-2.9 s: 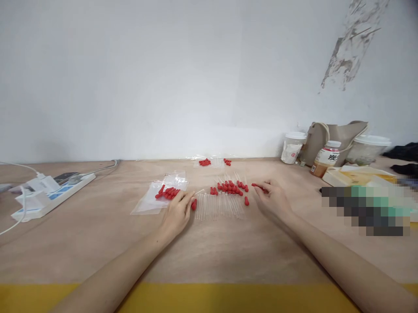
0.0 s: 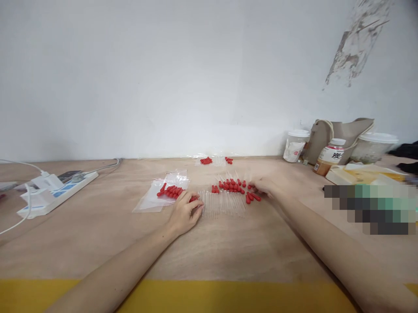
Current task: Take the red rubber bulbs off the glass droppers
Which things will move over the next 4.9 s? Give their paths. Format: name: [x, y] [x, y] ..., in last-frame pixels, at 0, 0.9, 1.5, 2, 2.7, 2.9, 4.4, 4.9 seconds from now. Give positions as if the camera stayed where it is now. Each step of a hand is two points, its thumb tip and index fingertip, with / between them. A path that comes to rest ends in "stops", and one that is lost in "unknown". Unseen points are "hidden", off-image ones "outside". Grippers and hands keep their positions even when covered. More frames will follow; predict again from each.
red rubber bulb: [250, 186] [228, 210] [245, 196] [258, 188] [256, 192] stops
clear glass dropper tube: [249, 177] [215, 210] [203, 198] [200, 198] [201, 202] [200, 202] hidden hidden
red rubber bulb: hidden hidden hidden [245, 184] [245, 184] [245, 184] [210, 204] [211, 216]
clear glass dropper tube: hidden hidden hidden hidden [245, 176] [245, 176] [223, 203] [223, 217]
left hand: [201, 206]/[204, 205] [210, 210]/[211, 210] [195, 204]/[201, 198] [197, 201]/[201, 200] [202, 207]/[201, 194] [199, 205]/[195, 187] [209, 208]/[213, 204] [213, 217]/[212, 215]
right hand: [248, 183]/[250, 188] [229, 210]/[227, 209] [247, 198]/[241, 194] [258, 189]/[259, 187] [260, 187]/[258, 191] [260, 183]/[259, 187] [229, 203]/[228, 202] [230, 218]/[230, 220]

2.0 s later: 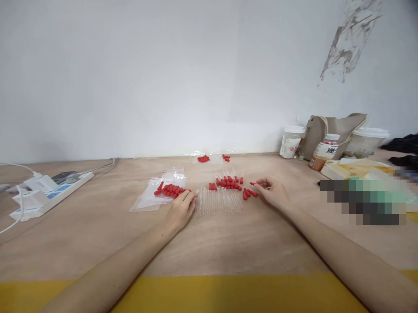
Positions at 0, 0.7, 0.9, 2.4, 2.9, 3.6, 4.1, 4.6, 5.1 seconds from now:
red rubber bulb: [242, 181] [242, 181] [242, 181] [207, 202] [208, 213] [180, 195] [168, 181] [161, 186] hidden
clear glass dropper tube: hidden [242, 173] [242, 173] [220, 200] [221, 214] [238, 201] [218, 196] [216, 202] [217, 202]
left hand: [194, 199]/[198, 198] [199, 205]/[198, 191] [197, 202]/[192, 185] [206, 206]/[210, 201] [210, 215]/[209, 212] [182, 196]/[186, 195] [168, 185]/[167, 179] [168, 183]/[168, 180] [190, 184]/[189, 184]
right hand: [255, 185]/[256, 183] [257, 183]/[254, 187] [257, 180]/[256, 183] [226, 200]/[225, 199] [227, 214]/[227, 216] [239, 203]/[238, 206] [219, 194]/[219, 197] [205, 209]/[214, 198] [237, 191]/[238, 195]

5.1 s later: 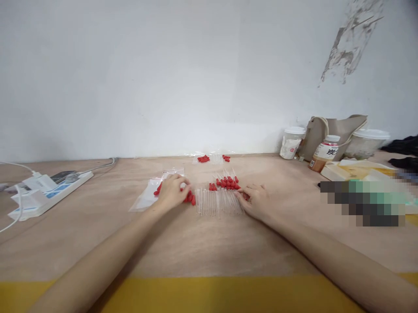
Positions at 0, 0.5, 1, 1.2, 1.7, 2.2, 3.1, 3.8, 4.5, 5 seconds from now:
red rubber bulb: [211, 187] [212, 187] [197, 186] [195, 197] [203, 207] [206, 215] [205, 219] [167, 181] [154, 185] hidden
clear glass dropper tube: [211, 177] [207, 176] [203, 174] [214, 189] [218, 207] [218, 216] [218, 218] [221, 192] [218, 199] [218, 201]
left hand: [191, 184]/[189, 185] [213, 185]/[205, 189] [196, 188]/[194, 193] [195, 198]/[191, 201] [205, 210]/[203, 205] [208, 216]/[204, 216] [200, 217]/[202, 219] [166, 184]/[164, 176] [159, 181]/[160, 182] [193, 185]/[190, 187]
right hand: [237, 192]/[238, 195] [219, 223]/[233, 211] [219, 208]/[229, 203] [223, 201]/[228, 188] [220, 209]/[216, 207] [223, 214]/[222, 216] [229, 215]/[228, 218] [226, 190]/[224, 193] [216, 204]/[219, 193] [241, 189]/[240, 191]

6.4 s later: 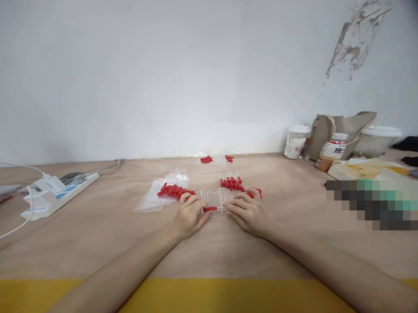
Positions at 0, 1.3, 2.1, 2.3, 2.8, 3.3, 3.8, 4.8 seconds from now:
red rubber bulb: [210, 209] [200, 200] [161, 186] [153, 185] hidden hidden hidden hidden
clear glass dropper tube: [223, 208] [239, 194] [230, 199] [230, 202] hidden hidden hidden hidden
red rubber bulb: hidden hidden hidden [240, 181] [239, 179] [236, 176] [237, 190] [241, 207]
clear glass dropper tube: hidden hidden hidden hidden hidden hidden [222, 188] [207, 209]
left hand: [208, 209]/[208, 208] [197, 201]/[201, 199] [166, 186]/[163, 182] [160, 182]/[159, 180] [220, 218]/[217, 194] [254, 215]/[230, 179] [215, 215]/[215, 192] [201, 210]/[205, 212]
right hand: [230, 211]/[223, 206] [247, 196]/[243, 196] [231, 201]/[232, 197] [239, 194]/[236, 194] [238, 178]/[241, 181] [233, 176]/[237, 180] [237, 191]/[236, 190] [242, 209]/[239, 210]

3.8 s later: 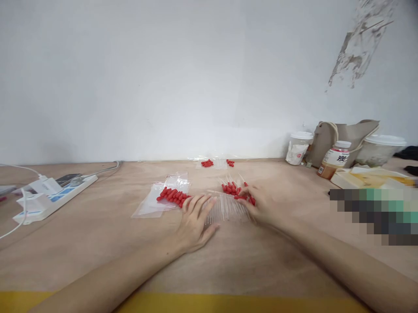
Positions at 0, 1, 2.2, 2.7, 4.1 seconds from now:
red rubber bulb: [240, 197] [245, 216] [265, 194] [260, 198] [260, 198]
clear glass dropper tube: [224, 195] [208, 217] [206, 203] [204, 207] hidden
red rubber bulb: hidden [245, 186] [245, 186] [245, 186] [216, 218]
clear glass dropper tube: hidden hidden [241, 178] [241, 178] [230, 218]
left hand: [217, 224]/[217, 200] [203, 218]/[206, 220] [216, 227]/[214, 209] [211, 227]/[211, 205] [218, 220]/[219, 218]
right hand: [240, 199]/[239, 197] [245, 217]/[242, 219] [261, 195]/[259, 196] [254, 186]/[254, 186] [238, 220]/[234, 218]

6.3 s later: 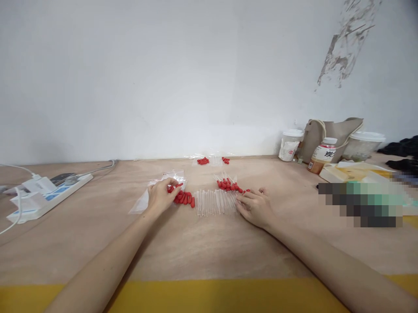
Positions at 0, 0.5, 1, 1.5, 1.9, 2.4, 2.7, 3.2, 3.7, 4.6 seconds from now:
red rubber bulb: hidden hidden hidden hidden hidden [217, 202] [212, 209] [212, 222] [168, 182] [162, 187]
clear glass dropper tube: hidden hidden hidden hidden hidden [231, 199] [225, 209] [223, 221] [234, 194] [236, 202]
left hand: [180, 187]/[178, 187] [186, 193]/[182, 193] [181, 187]/[181, 189] [182, 189]/[183, 191] [182, 189]/[183, 192] [213, 204]/[214, 198] [217, 211]/[216, 211] [210, 220]/[210, 222] [167, 185]/[169, 177] [170, 179]/[167, 179]
right hand: [238, 201]/[237, 201] [236, 206]/[236, 201] [234, 176]/[240, 179] unknown

